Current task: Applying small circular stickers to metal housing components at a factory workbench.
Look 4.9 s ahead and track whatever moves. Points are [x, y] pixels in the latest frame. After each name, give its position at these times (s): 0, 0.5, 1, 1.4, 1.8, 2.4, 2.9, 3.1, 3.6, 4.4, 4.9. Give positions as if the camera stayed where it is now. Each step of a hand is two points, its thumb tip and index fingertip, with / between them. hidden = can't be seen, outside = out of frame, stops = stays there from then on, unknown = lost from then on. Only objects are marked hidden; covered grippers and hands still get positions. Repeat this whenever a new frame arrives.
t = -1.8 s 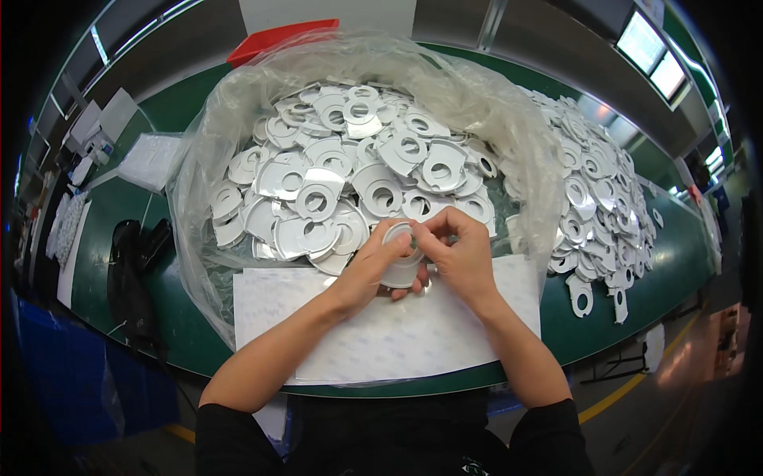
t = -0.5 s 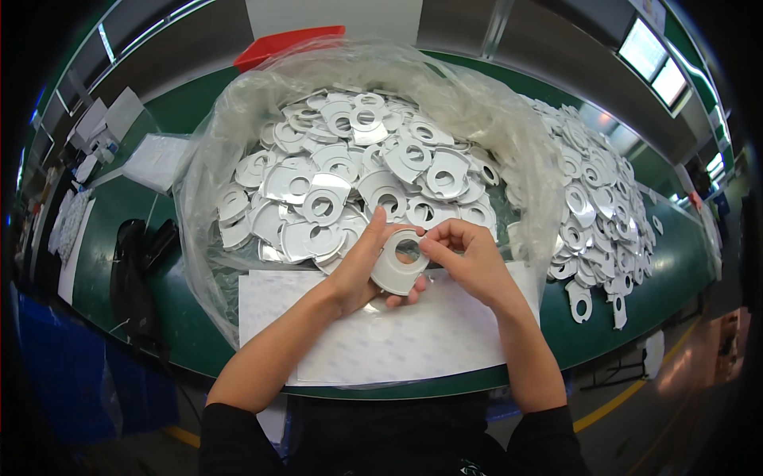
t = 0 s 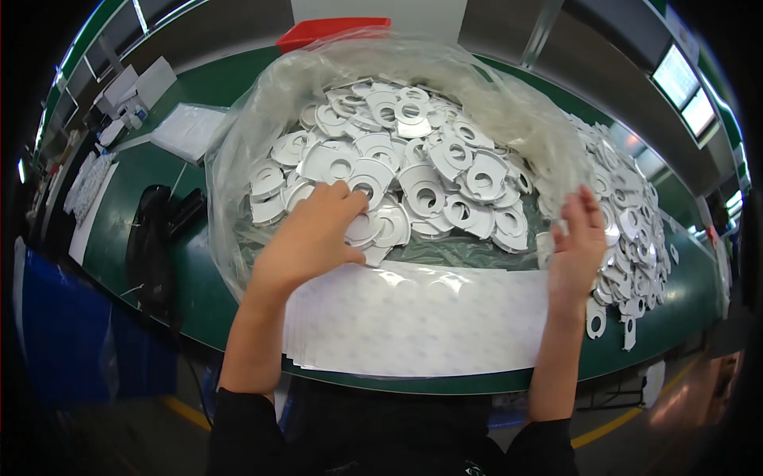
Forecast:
silver metal housing: [340, 208] [332, 191] [378, 187] [376, 191] [369, 185] [415, 223] [429, 254] [426, 255] [428, 258] [426, 250] [446, 276]
clear ring sticker: hidden hidden hidden hidden hidden hidden [465, 214] [461, 216] [460, 218] [431, 237] [506, 210]
left hand: [361, 253]/[362, 210] [331, 212]/[329, 157] [357, 159]/[393, 165] [335, 165]/[389, 161] [333, 164]/[386, 161] [388, 193]/[435, 204] [418, 212]/[442, 242] [431, 228]/[437, 249] [437, 234]/[441, 251] [404, 213]/[445, 241] [417, 231]/[466, 254]
right hand: [570, 201]/[568, 189] [384, 291]/[375, 274] [385, 291]/[380, 278] [388, 298]/[387, 285] [390, 293]/[382, 280] [434, 321]/[436, 312] [484, 223]/[474, 224] [480, 228]/[472, 230] [478, 231]/[472, 233] [451, 248]/[449, 253] [516, 226]/[506, 225]

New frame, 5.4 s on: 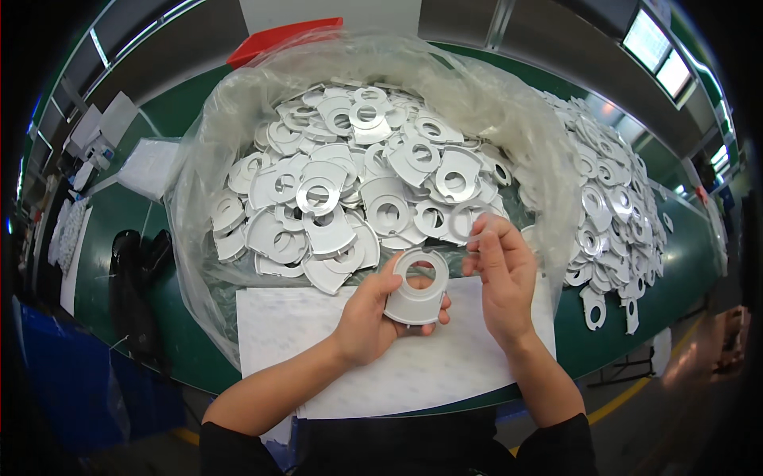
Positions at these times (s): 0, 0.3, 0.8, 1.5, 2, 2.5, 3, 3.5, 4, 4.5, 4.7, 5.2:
silver metal housing: [416, 289] [409, 274] [402, 269] [401, 270] [402, 270] [404, 272] [409, 276] [418, 288] [410, 283] [609, 143] hidden hidden
clear ring sticker: [466, 224] [434, 237] [407, 255] [405, 256] [404, 256] [404, 254] [409, 263] [421, 273] [418, 270] hidden hidden hidden
left hand: [395, 269]/[431, 262] [400, 262]/[422, 253] [362, 231]/[420, 257] [368, 233]/[413, 261] [367, 232]/[412, 262] [403, 248]/[418, 268] [412, 271]/[418, 259] [398, 244]/[431, 259] [380, 224]/[428, 256] [348, 202]/[333, 176] [327, 200]/[300, 176] [335, 206]/[335, 195]
right hand: [489, 235]/[472, 235] [456, 251]/[450, 253] [433, 263]/[430, 268] [426, 265]/[426, 272] [425, 267]/[426, 271] [427, 269]/[432, 263] [436, 257]/[432, 254] [427, 258]/[445, 273] [431, 274]/[447, 272] [609, 194]/[588, 183] [559, 201]/[552, 186] [339, 369]/[327, 351]

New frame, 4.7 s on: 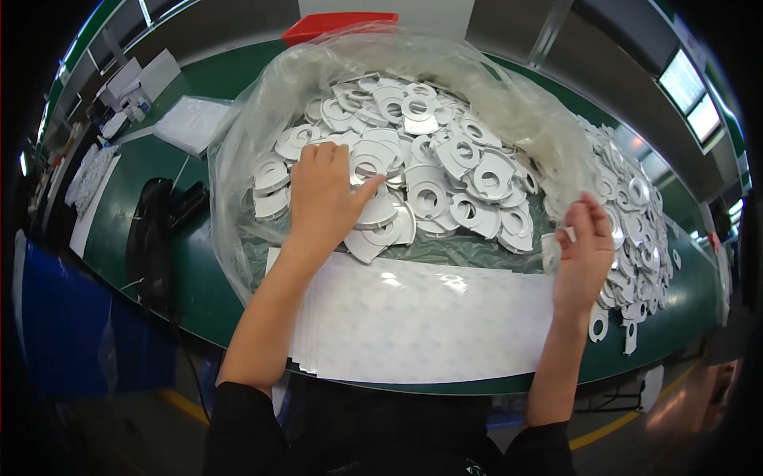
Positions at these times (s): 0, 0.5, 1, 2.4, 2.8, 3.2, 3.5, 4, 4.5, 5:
silver metal housing: [372, 238] [372, 238] [401, 248] [429, 246] [428, 248] stops
left hand: [370, 179]/[348, 152] [378, 185]/[379, 175] [398, 254]/[401, 219] [404, 205]/[445, 235] [407, 207]/[445, 239] [406, 208]/[446, 240] [406, 208]/[446, 240] [407, 208]/[445, 241] [409, 206]/[443, 243] [433, 247]/[443, 248]
right hand: [578, 211]/[574, 196] [355, 339]/[347, 320] [352, 323]/[345, 312] [464, 230]/[460, 233] [456, 237]/[452, 241] [454, 238]/[452, 242] [454, 238]/[452, 242] [453, 240]/[452, 243] [450, 241]/[451, 243] [448, 245]/[449, 243]

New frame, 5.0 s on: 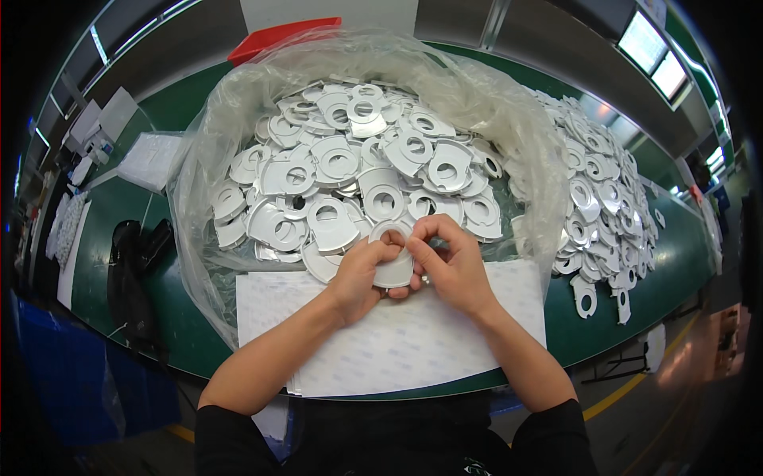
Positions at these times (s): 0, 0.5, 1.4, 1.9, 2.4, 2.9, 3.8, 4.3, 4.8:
silver metal housing: [333, 223] [333, 223] [333, 223] [333, 223] [346, 223] [311, 192] [297, 182] [301, 203] hidden
clear ring sticker: [392, 240] [396, 244] [405, 250] [407, 253] hidden hidden hidden hidden hidden
white sticker backing sheet: [397, 332] [397, 332] [397, 332] [397, 332] [397, 332] [397, 332] [397, 332] [397, 332] [403, 357]
left hand: [397, 249]/[408, 248] [399, 255]/[409, 240] [362, 206]/[414, 221] [373, 203]/[426, 231] [359, 236]/[328, 213] [309, 206]/[316, 174] [307, 175]/[303, 174] [304, 247]/[297, 210] [302, 277]/[297, 236]
right hand: [412, 245]/[413, 243] [419, 241]/[413, 242] [407, 260]/[441, 258] [431, 236]/[438, 248] [447, 234]/[438, 212] [328, 306]/[317, 291] [329, 304]/[318, 292] [327, 305]/[322, 298] [337, 388]/[325, 381]

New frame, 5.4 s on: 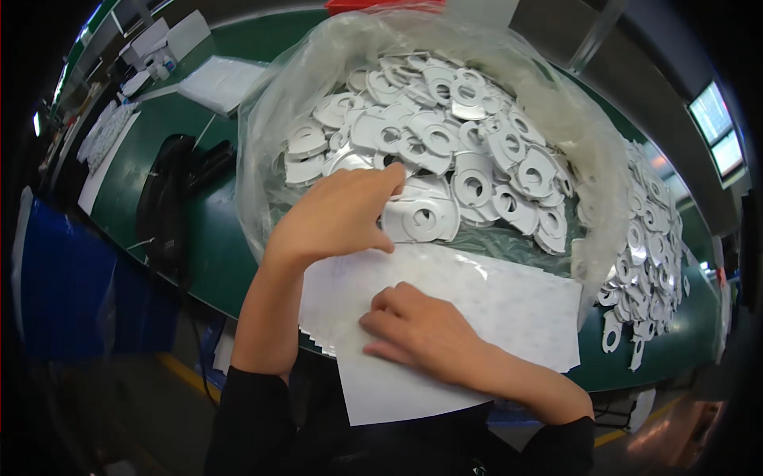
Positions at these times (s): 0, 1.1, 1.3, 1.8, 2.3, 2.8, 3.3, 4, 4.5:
silver metal housing: hidden hidden hidden [458, 229] [461, 235] [460, 234] [459, 235] [460, 233] [468, 248]
clear ring sticker: hidden hidden hidden [498, 212] [468, 222] [466, 223] [465, 223] [464, 221] [472, 238]
white sticker backing sheet: [453, 345] [461, 316] [461, 317] [456, 324] stops
left hand: [388, 246]/[389, 196] [370, 268]/[382, 224] [372, 273]/[382, 223] [433, 180]/[476, 218] [436, 191]/[478, 229] [437, 191]/[478, 230] [435, 192]/[473, 230] [435, 190]/[477, 229] [452, 202]/[484, 251]
right hand: [378, 348]/[372, 324] [382, 319]/[380, 302] [392, 370]/[389, 360] [514, 224]/[507, 226] [488, 231]/[483, 238] [485, 234]/[482, 239] [483, 233]/[480, 239] [490, 231]/[491, 219] [490, 228]/[490, 241]

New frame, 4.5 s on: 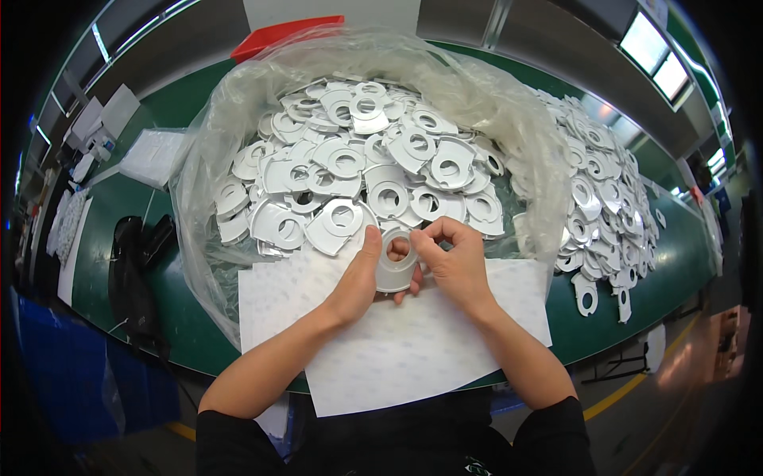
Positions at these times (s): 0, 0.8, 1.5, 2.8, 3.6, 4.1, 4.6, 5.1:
white sticker backing sheet: [416, 333] [416, 333] [416, 333] [169, 427] hidden hidden hidden hidden
stack of white sticker sheets: hidden hidden hidden [393, 297] [377, 295] [365, 300] [359, 306] [368, 313]
left hand: [366, 221]/[417, 257] [363, 212]/[407, 266] [321, 187]/[384, 204] [199, 457]/[195, 459] [183, 361]/[143, 319] [291, 355]/[258, 288] [353, 211]/[344, 175] [499, 203]/[491, 172]
right hand: [413, 234]/[419, 246] [415, 255]/[434, 259] [586, 269]/[590, 271] [556, 322]/[565, 298] [498, 343]/[503, 292] [484, 276]/[488, 248] [433, 279]/[432, 256] [504, 204]/[507, 170]

